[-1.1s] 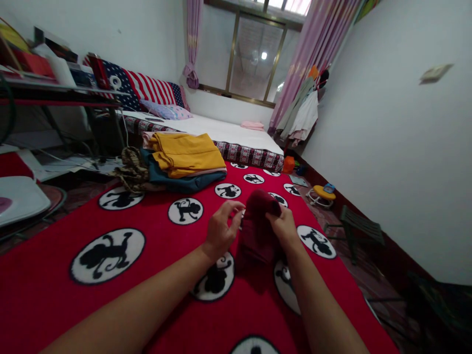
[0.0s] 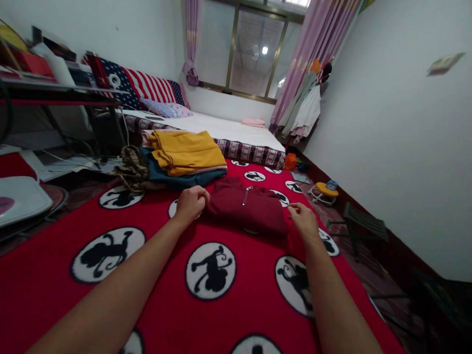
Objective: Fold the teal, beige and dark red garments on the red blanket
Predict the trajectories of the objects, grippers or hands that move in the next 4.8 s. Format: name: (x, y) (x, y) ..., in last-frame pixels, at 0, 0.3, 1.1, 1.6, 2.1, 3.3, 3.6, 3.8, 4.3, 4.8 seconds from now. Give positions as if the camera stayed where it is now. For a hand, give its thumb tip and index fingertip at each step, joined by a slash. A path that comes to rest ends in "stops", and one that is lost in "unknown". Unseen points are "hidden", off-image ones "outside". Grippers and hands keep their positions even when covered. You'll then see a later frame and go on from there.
dark red garment: (246, 207) (245, 208) (246, 207) (280, 157) (272, 181) stops
mustard yellow garment: (187, 152) (187, 152) (187, 152) (187, 152) (187, 152) (191, 171) (176, 234) (171, 234) (201, 223) (209, 237)
left hand: (202, 201)/(210, 203) (219, 203)/(210, 193) (228, 209)/(229, 198) (264, 159)/(257, 151) (251, 198)/(246, 189) (234, 222)/(235, 217) (205, 214)/(211, 208) (201, 215)/(206, 209) (189, 224)/(180, 196) (207, 215)/(207, 213)
right hand: (289, 211)/(286, 209) (269, 210)/(279, 206) (266, 214)/(271, 196) (299, 165)/(312, 152) (287, 203)/(294, 200) (288, 214)/(294, 210) (287, 214)/(281, 211) (235, 232)/(237, 214) (254, 226)/(251, 217) (217, 249)/(216, 223)

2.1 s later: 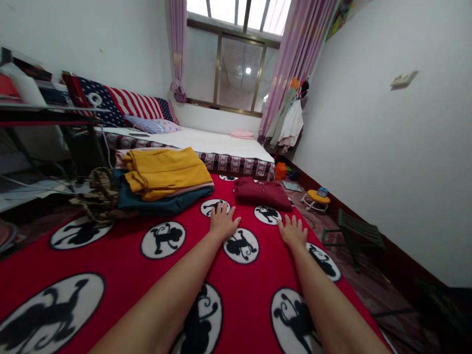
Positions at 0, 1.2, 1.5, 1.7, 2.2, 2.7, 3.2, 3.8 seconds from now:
mustard yellow garment: (167, 172) (158, 200) (145, 279) (140, 276) (180, 258) (185, 281) (216, 264) (241, 251)
left hand: (241, 216)/(235, 205) (215, 259)/(216, 251) (183, 247)/(191, 237) (180, 247)/(187, 237) (163, 262)/(154, 225) (179, 256)/(181, 251) (197, 201)/(200, 190) (222, 232)/(220, 211)
right hand: (280, 218)/(288, 214) (282, 232)/(288, 226) (280, 236)/(274, 230) (219, 269)/(222, 242) (244, 254)/(240, 241) (199, 291)/(197, 256) unknown

